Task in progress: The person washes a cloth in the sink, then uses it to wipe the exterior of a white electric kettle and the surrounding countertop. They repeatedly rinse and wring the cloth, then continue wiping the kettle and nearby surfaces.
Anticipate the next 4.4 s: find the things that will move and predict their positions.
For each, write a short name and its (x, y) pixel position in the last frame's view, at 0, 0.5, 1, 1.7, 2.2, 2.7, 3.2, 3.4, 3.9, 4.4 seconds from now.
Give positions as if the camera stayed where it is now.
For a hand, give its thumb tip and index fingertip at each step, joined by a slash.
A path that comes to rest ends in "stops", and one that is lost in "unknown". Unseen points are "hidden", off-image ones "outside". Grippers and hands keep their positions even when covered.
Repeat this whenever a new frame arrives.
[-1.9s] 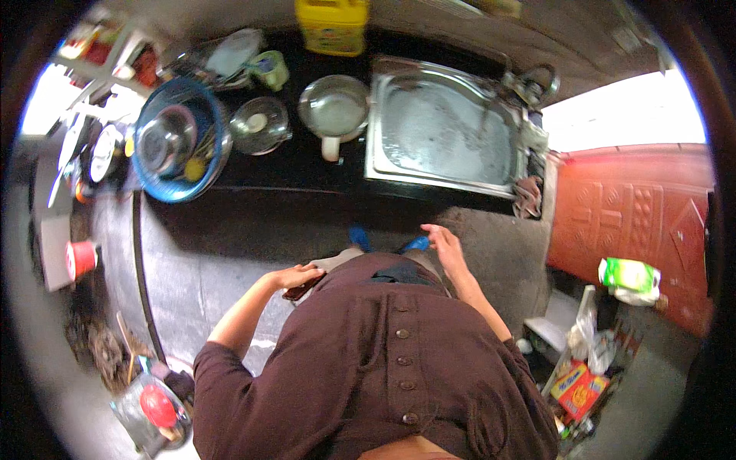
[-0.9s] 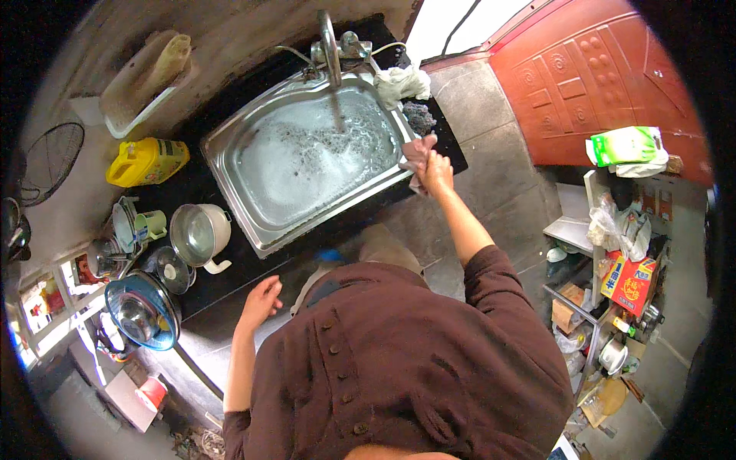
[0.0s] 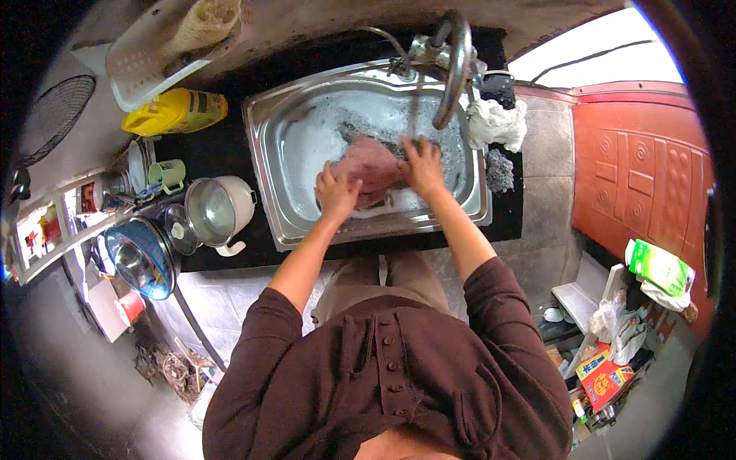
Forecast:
pink cloth: (369, 167) (349, 168) (357, 160) (366, 151) (355, 163) (361, 161) (351, 154) (355, 143) (352, 174) (357, 167)
left hand: (355, 183)/(340, 163) (348, 164)/(358, 160) (355, 160)/(359, 159) (357, 158)/(350, 151) (357, 150)/(372, 155) (361, 150)/(371, 160) (341, 157)/(333, 150) (387, 210)/(385, 184) (357, 164)/(369, 163) (356, 156)/(368, 161)
right hand: (405, 166)/(408, 140) (336, 196)/(345, 185) (354, 170)/(361, 167) (388, 160)/(393, 147) (341, 193)/(341, 181) (354, 168)/(361, 173) (392, 166)/(389, 154) (369, 177)/(373, 164) (340, 207)/(340, 196) (350, 172)/(358, 179)

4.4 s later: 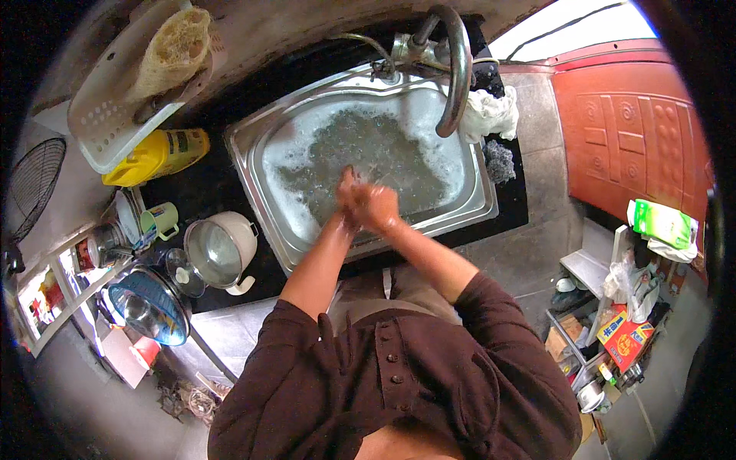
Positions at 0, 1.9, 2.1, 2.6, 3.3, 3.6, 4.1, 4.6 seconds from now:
pink cloth: (359, 184) (343, 187) (357, 208) (473, 272) (525, 397) (541, 418) (550, 431) (571, 411)
left hand: (351, 168)/(364, 172) (348, 169)/(347, 165) (375, 215)/(371, 206) (473, 272)/(475, 266) (521, 398)/(526, 402) (526, 414)/(531, 418) (553, 418)/(553, 415) (574, 413)/(571, 411)
right hand: (349, 186)/(358, 192) (337, 167)/(335, 174) (336, 182)/(334, 191) (470, 277)/(474, 275) (524, 393)/(528, 383) (542, 423)/(546, 418) (552, 426)/(555, 425) (562, 418)/(565, 415)

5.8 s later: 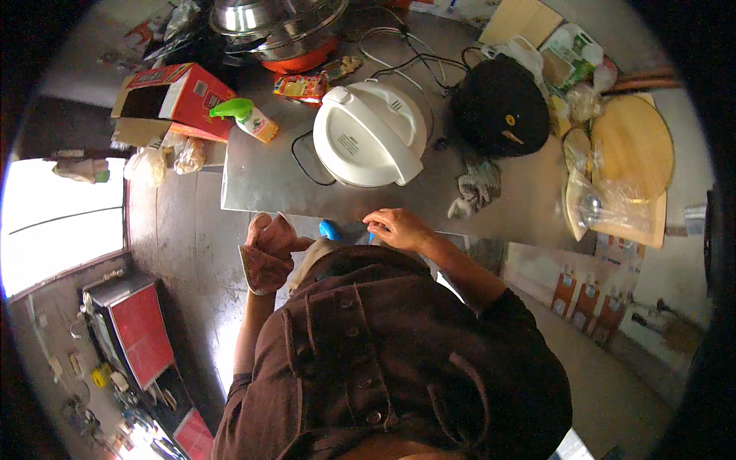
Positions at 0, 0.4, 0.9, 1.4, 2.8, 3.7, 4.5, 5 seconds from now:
pink cloth: (269, 251) (280, 266) (266, 261) (209, 271) (172, 215) (179, 238) (293, 159) (344, 138)
spray bottle with green nozzle: (250, 120) (250, 120) (250, 120) (256, 114) (225, 204) (246, 131) stops
left hand: (261, 229)/(271, 236) (291, 251)/(279, 249) (272, 245)/(260, 240) (204, 244)/(210, 241) (158, 201)/(173, 182) (178, 225)/(180, 218) (319, 143)/(308, 124) (380, 123)/(366, 110)
right hand: (369, 229)/(366, 221) (398, 164)/(407, 128) (368, 165)/(369, 132) (262, 128)/(277, 98) (229, 204)/(219, 197) (239, 133)/(244, 111) (408, 117)/(411, 96) (394, 128)/(395, 104)

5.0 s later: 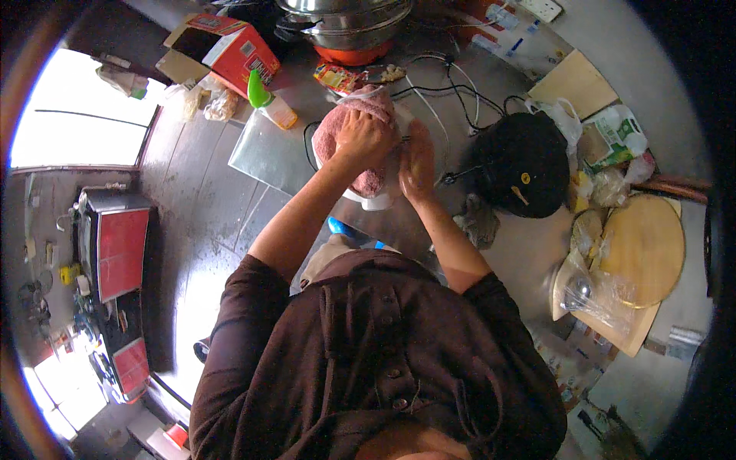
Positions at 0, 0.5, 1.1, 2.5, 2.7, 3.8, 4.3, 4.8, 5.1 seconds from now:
pink cloth: (354, 140) (357, 150) (368, 142) (316, 248) (308, 241) (355, 98) (364, 119) (382, 108) (408, 150)
left hand: (392, 138)/(384, 122) (393, 195)/(393, 164) (376, 116)/(376, 109) (313, 236)/(318, 228) (310, 232)/(310, 218) (365, 147)/(349, 120) (359, 148)/(343, 120) (354, 146)/(343, 118) (358, 144)/(348, 116)
right hand: (404, 147)/(413, 125) (406, 147)/(413, 124) (410, 151)/(415, 127) (424, 178)/(425, 162) (419, 214)/(405, 217) (363, 104)/(366, 105) (379, 154)/(370, 133) (391, 124)/(386, 101) (399, 182)/(395, 155)

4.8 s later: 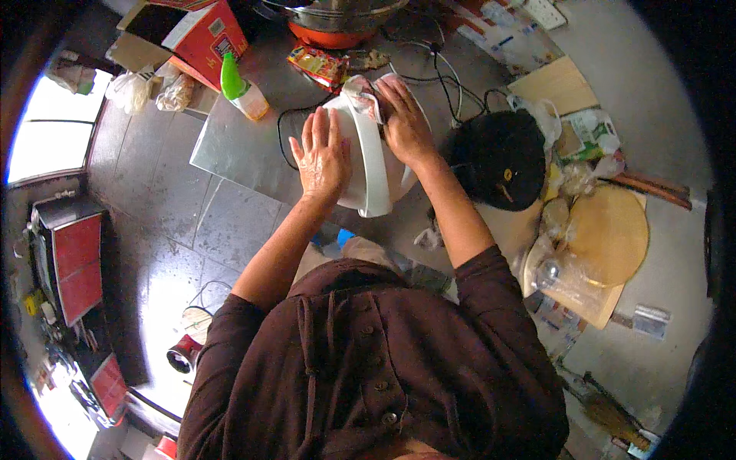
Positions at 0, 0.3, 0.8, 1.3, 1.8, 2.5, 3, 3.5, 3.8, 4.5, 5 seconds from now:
pink cloth: (374, 101) (404, 150) (403, 128) (407, 127) (397, 108) (399, 187) (419, 213) (395, 148) (400, 126) (410, 222) (289, 175)
left hand: (342, 143)/(330, 112) (346, 140)/(336, 110) (345, 147)/(338, 111) (341, 144)/(331, 110) (340, 140)/(330, 107) (346, 136)/(334, 105) (344, 134)/(333, 103) (339, 131)/(332, 105) (342, 131)/(337, 104) (330, 191)/(330, 188) (320, 205)/(322, 184)
right hand: (383, 120)/(380, 95) (394, 184)/(390, 155) (390, 160)/(393, 130) (399, 155)/(406, 128) (394, 126)/(392, 105) (386, 219)/(383, 209) (425, 207)/(430, 189) (398, 156)/(389, 146) (408, 142)/(396, 131) (427, 203)/(415, 192) (414, 147)/(415, 127)

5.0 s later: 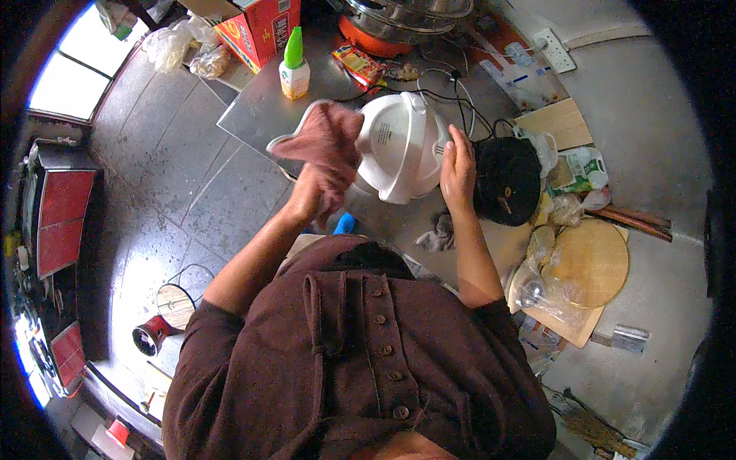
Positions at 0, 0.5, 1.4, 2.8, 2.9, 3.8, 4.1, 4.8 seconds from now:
pink cloth: (325, 147) (385, 139) (378, 146) (370, 164) (370, 164) (375, 133) (360, 166) (365, 120)
white electric kettle (cooker-style pot with lid handle): (400, 147) (390, 149) (389, 146) (382, 144) (378, 146) (398, 150) stops
left hand: (349, 180)/(353, 162) (398, 149)/(400, 121) (385, 152)/(385, 121) (379, 192)/(386, 166) (381, 184)/(388, 158) (355, 127)/(356, 117) (380, 175)/(362, 153) (382, 135)/(387, 133)
right hand: (441, 143)/(444, 128) (409, 148)/(433, 123) (425, 145)/(432, 122) (415, 140)/(428, 118) (416, 141)/(428, 118) (422, 148)/(435, 118) (427, 151)/(440, 121) (426, 153)/(438, 123)

